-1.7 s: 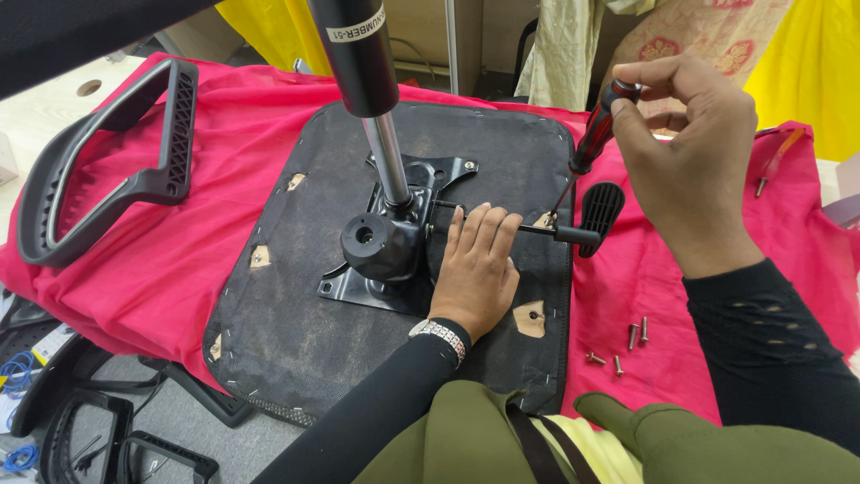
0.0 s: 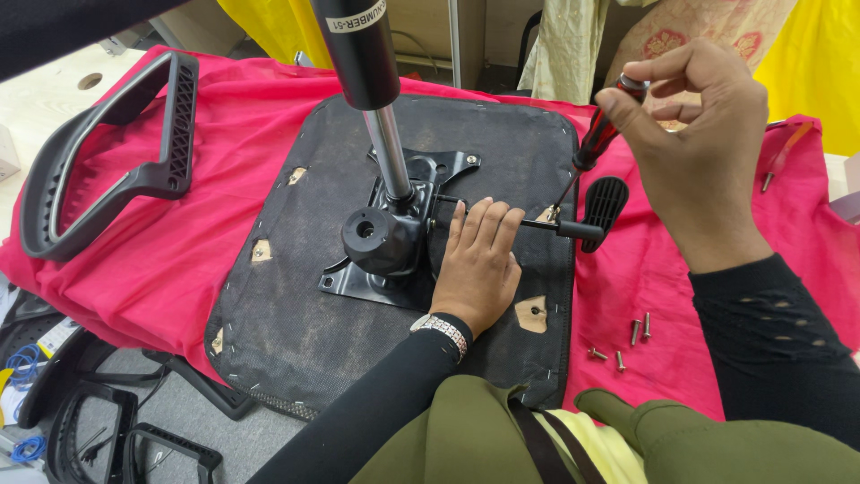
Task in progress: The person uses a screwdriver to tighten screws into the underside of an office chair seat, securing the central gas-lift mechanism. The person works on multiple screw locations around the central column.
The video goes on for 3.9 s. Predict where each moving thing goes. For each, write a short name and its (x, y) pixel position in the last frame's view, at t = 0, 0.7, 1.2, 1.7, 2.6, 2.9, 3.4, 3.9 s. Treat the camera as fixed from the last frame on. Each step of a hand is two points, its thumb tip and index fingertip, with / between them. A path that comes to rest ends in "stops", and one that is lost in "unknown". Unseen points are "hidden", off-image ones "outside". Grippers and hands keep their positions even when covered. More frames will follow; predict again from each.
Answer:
right hand: (609, 92)/(632, 75) (617, 98)/(614, 69) (620, 95)/(623, 59) (624, 99)/(622, 67) (619, 106)/(635, 75) (616, 107)/(636, 85) (613, 104)/(634, 81) (621, 104)/(640, 79)

